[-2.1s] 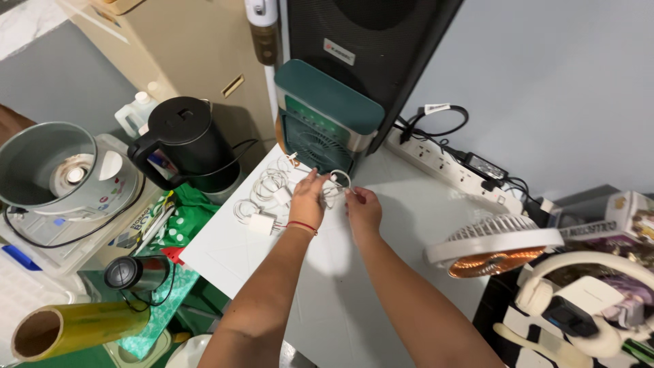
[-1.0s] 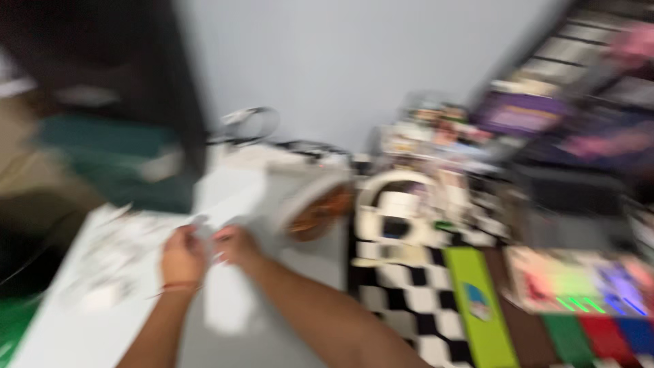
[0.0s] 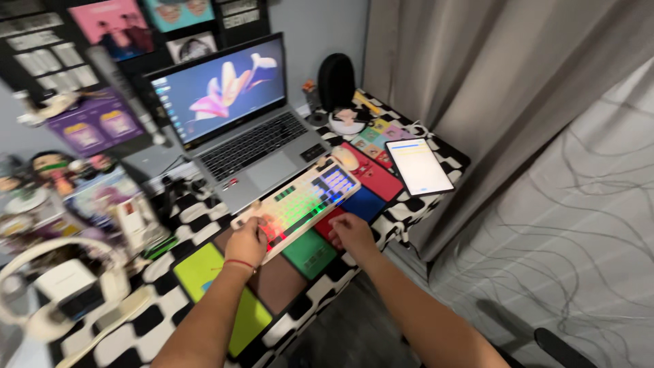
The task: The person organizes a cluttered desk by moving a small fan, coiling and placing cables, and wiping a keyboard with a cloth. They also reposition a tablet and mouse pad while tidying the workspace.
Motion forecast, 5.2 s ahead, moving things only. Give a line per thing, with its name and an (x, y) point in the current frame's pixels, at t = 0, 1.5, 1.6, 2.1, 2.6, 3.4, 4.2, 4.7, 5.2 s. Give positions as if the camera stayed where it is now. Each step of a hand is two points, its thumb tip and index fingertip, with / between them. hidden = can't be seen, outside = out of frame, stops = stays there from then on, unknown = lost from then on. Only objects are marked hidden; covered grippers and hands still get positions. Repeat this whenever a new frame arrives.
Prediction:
coiled white USB cable: (415, 130) (415, 135) (419, 132) (379, 105) (286, 166) outside outside outside outside
left hand: (262, 229)/(262, 223) (339, 125)/(341, 121) (338, 125)/(340, 121) (370, 113)/(364, 113) (263, 170)/(261, 162) outside outside outside outside
right hand: (335, 223)/(331, 224) (421, 137)/(424, 142) (426, 134)/(426, 139) (381, 114)/(379, 114) (287, 154)/(279, 168) (67, 347)/(70, 357) outside outside outside

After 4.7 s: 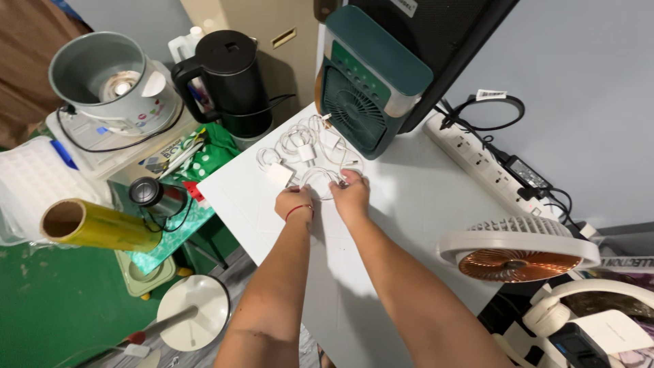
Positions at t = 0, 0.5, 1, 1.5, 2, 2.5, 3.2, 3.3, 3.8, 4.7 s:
left hand: (307, 186)/(303, 192) (292, 195)/(291, 202) (490, 345)/(479, 343) outside outside outside outside outside outside outside
right hand: (331, 184)/(343, 172) (345, 221)/(348, 208) outside outside outside outside outside outside outside outside

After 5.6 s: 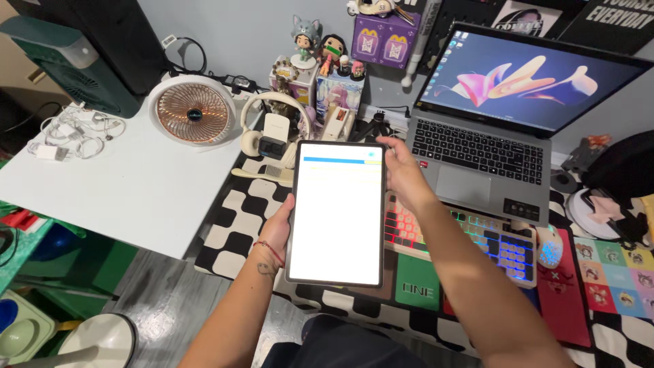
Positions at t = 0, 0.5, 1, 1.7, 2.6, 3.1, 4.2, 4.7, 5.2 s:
tablet with dark blue cover: (337, 213) (325, 194) (339, 178) (311, 199) (418, 211) (482, 188) (522, 172) (474, 168) (318, 197)
gray stand with orange ornament: (578, 164) (578, 164) (578, 164) (578, 164) (578, 164) (578, 164) (574, 173) (638, 158) (501, 172)
left hand: (290, 196)/(312, 201) (271, 178)/(308, 180) (239, 187)/(255, 188) (351, 210)/(344, 209) (391, 200)/(391, 194) (457, 186)/(444, 174) (496, 174)/(478, 158) (450, 171)/(433, 160) (298, 208)/(289, 194)
right hand: (388, 152)/(377, 146) (372, 168)/(350, 166) (394, 158)/(374, 160) (359, 179)/(344, 180) (451, 197)/(441, 188) (592, 184)/(591, 181) (592, 161)/(595, 160) outside (531, 150)/(529, 148)

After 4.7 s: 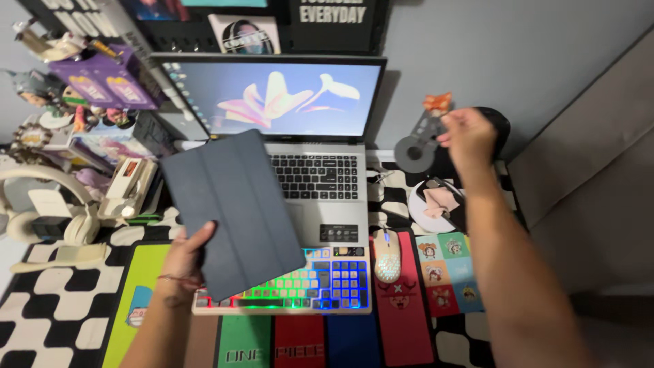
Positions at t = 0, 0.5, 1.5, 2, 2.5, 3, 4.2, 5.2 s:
tablet with dark blue cover: (234, 214) (59, 309) outside outside (10, 319) (35, 260) (38, 264) (93, 264)
gray stand with orange ornament: (423, 137) (265, 208) (104, 258) (87, 276) (35, 265) (80, 293) (97, 285) (95, 301)
left hand: (212, 224)/(209, 209) (29, 333)/(32, 312) outside outside outside (96, 292)/(89, 268) (118, 277)/(117, 272) (324, 297)/(330, 295)
right hand: (446, 117)/(449, 116) (283, 176)/(282, 174) (113, 231)/(113, 233) (102, 250)/(105, 251) (31, 307)/(42, 296) (50, 245)/(51, 230) (54, 264)/(48, 230) (467, 285)/(468, 280)

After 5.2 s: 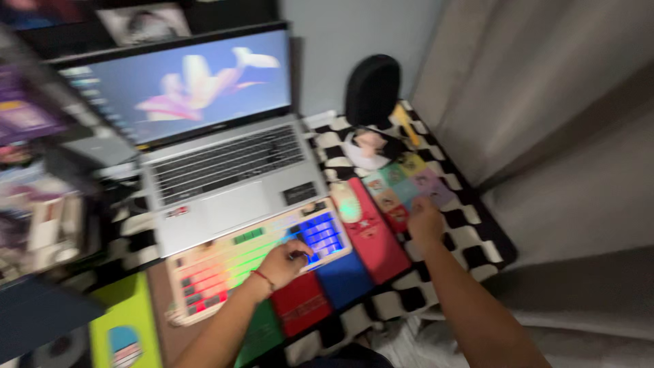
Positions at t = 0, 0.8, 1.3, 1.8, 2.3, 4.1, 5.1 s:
black and white checkered tablecloth: (409, 286) (444, 245) (443, 233) (438, 249) (431, 252) (424, 255) (430, 253)
left hand: (305, 257)/(310, 254) (426, 326)/(450, 298) (464, 265)/(467, 262) (489, 227)/(495, 223) (496, 235)/(499, 235) (479, 244)/(485, 231) (335, 350)/(328, 355)
right hand: (415, 204)/(415, 201) (490, 234)/(494, 239) (440, 160)/(436, 158) (428, 142)/(430, 135) (431, 138)/(434, 137) (427, 126)/(433, 127) (449, 283)/(449, 271)

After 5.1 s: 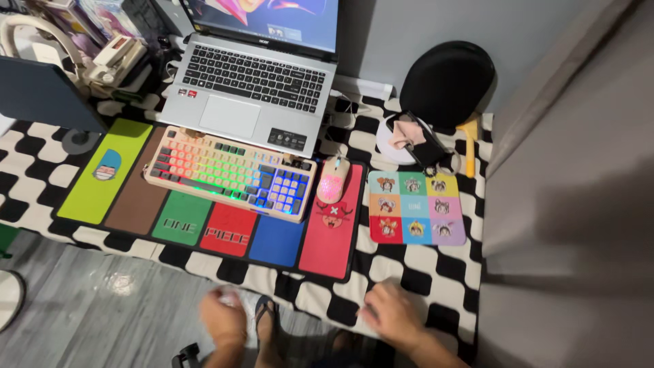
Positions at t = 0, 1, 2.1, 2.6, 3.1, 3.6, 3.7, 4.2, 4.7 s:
black and white checkered tablecloth: (368, 271) (284, 281) (249, 285) stops
left hand: (237, 293)/(230, 293) (215, 278)/(217, 287) (189, 271)/(150, 258) (198, 228)/(163, 207) (111, 208)/(74, 187) (82, 209)/(58, 190) (69, 201)/(37, 192) (140, 189)/(110, 171) (301, 203)/(297, 205)
right hand: (364, 309)/(373, 298) (357, 326)/(359, 325) (401, 277)/(427, 253) (288, 238)/(315, 216) (290, 237)/(319, 224) (343, 270)/(368, 260) (364, 283)/(389, 280) (366, 270)/(390, 262) (354, 205)/(366, 192)

